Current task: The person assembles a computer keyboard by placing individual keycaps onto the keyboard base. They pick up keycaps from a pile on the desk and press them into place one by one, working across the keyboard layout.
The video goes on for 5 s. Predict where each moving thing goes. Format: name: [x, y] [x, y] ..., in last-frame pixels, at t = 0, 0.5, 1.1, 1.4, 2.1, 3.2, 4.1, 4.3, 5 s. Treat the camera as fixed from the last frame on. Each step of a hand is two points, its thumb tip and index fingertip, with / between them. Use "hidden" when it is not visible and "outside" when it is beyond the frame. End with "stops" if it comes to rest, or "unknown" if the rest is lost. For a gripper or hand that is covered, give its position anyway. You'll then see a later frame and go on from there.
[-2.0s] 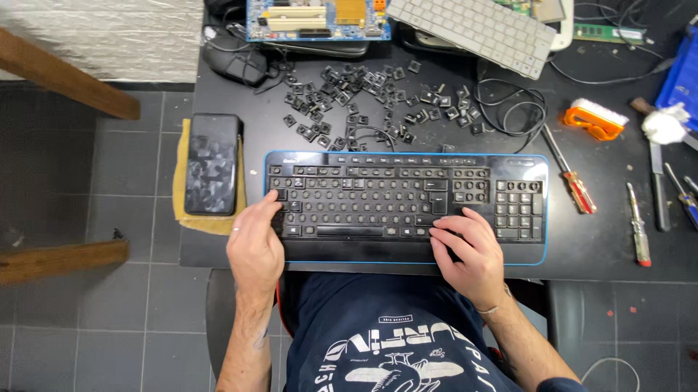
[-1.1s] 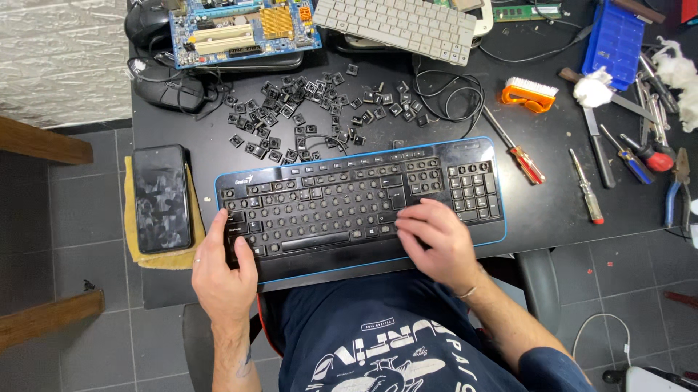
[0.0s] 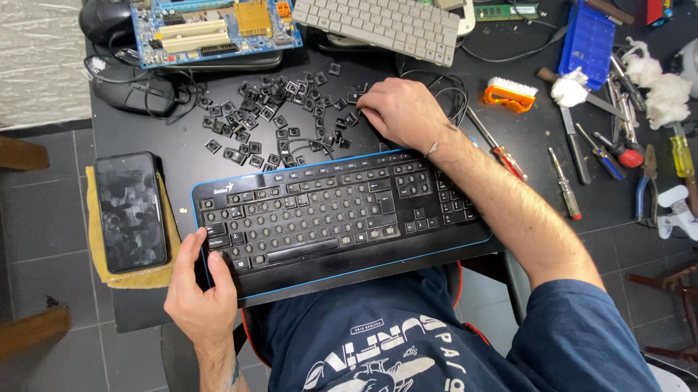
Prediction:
black keycap: hidden hidden hidden [317, 109] [315, 95] [327, 107] hidden hidden hidden
right hand: [366, 109]/[366, 109] [365, 111]/[364, 109] [361, 107]/[361, 108] [326, 110]/[315, 108] [319, 100]/[313, 95] [330, 112]/[333, 106] [275, 104]/[269, 103] [249, 113]/[245, 99] [267, 106]/[273, 100]

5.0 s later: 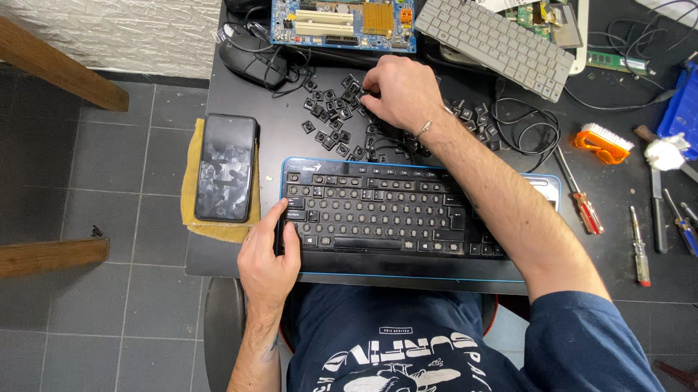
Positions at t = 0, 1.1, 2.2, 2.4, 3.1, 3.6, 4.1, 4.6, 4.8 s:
black keycap: [363, 94] [382, 102] [387, 183] [387, 182] [384, 182] [388, 187] stops
right hand: [365, 98]/[371, 94] [386, 104]/[383, 99] [392, 184]/[392, 179] [392, 183]/[392, 180] [390, 181]/[392, 184] [392, 187]/[388, 183] [392, 149]/[390, 149] [349, 118]/[344, 123] [350, 128]/[345, 131]

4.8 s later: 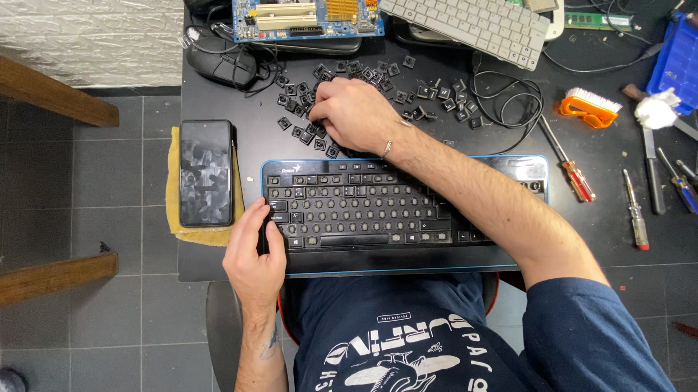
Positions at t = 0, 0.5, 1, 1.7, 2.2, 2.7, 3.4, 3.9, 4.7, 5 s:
black keycap: hidden hidden [313, 114] [358, 91] [357, 112] [327, 175] [297, 202] stops
left hand: [267, 222]/[267, 206] [268, 223]/[267, 208] [267, 222]/[267, 208] [267, 223]/[268, 208] [268, 220]/[268, 206] [285, 223]/[263, 198] [286, 224]/[295, 208] stops
right hand: [325, 122]/[320, 125] [323, 138]/[322, 132] [324, 121]/[324, 118] [364, 88]/[351, 82] [356, 127]/[346, 104] [328, 182]/[315, 170] [300, 213]/[300, 198] [296, 213]/[294, 204] [298, 208]/[295, 203] [298, 207]/[297, 203]

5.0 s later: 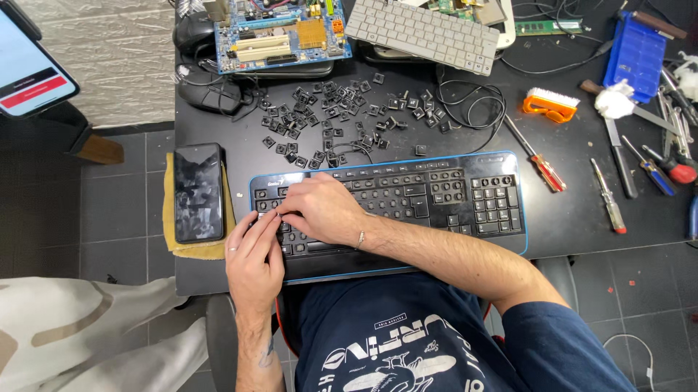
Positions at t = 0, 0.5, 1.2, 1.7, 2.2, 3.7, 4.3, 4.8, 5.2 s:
left hand: [271, 233]/[280, 218] [271, 232]/[277, 218] [268, 235]/[278, 220] [269, 236]/[279, 221] [263, 236]/[272, 216] [266, 234]/[270, 215] [266, 236]/[258, 218] [272, 233]/[271, 218] [273, 233]/[273, 217]

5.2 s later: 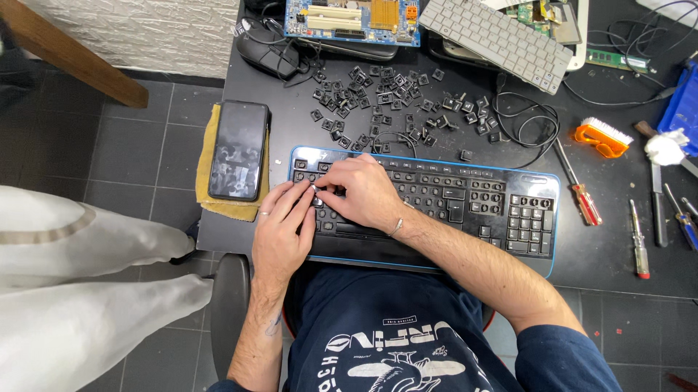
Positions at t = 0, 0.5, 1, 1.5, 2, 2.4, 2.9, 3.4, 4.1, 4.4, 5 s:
wide black keycap: hidden hidden hidden hidden hidden hidden hidden [383, 101] [415, 101] [412, 130] [298, 221]
left hand: [311, 205]/[315, 188] [314, 207]/[311, 186] [311, 206]/[313, 188] [309, 206]/[315, 191] [309, 206]/[314, 189] [310, 204]/[316, 187] [310, 203]/[315, 187] [304, 203]/[290, 180] [300, 203]/[288, 180] [297, 200]/[287, 178] [297, 228]/[287, 210]
right hand: [322, 194]/[317, 188] [321, 191]/[318, 188] [321, 192]/[318, 188] [321, 193]/[320, 192] [333, 213]/[325, 199] [329, 207]/[321, 191] [333, 203]/[327, 187] [385, 108]/[381, 101] [420, 104]/[410, 94] [420, 142]/[413, 127] [313, 225]/[304, 217]

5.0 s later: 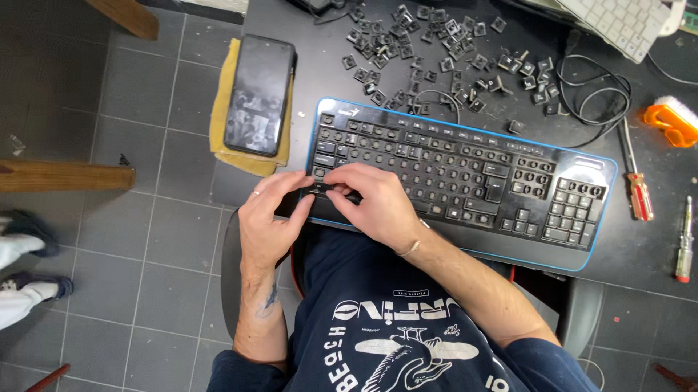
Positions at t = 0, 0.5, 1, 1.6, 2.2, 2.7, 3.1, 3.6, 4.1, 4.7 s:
black keyboard with blue trim: [458, 183] [458, 183] [458, 183] [458, 183] [458, 183] [452, 181] [453, 200] [448, 193] stops
left hand: [314, 194]/[306, 173] [312, 190]/[303, 172] [311, 185]/[303, 168] [311, 186]/[304, 170] [294, 176]/[286, 147] [300, 167]/[299, 146] [304, 192]/[298, 171] [300, 174]/[291, 151] [279, 172]/[277, 160] [293, 177]/[294, 165]
right hand: [332, 190]/[323, 181] [323, 187]/[320, 179] [322, 185]/[318, 183] [322, 183]/[323, 186] [472, 194]/[474, 177] [556, 233]/[594, 207] [546, 254]/[602, 213] [551, 220]/[617, 171] [379, 111]/[390, 95] [398, 83]/[397, 78]

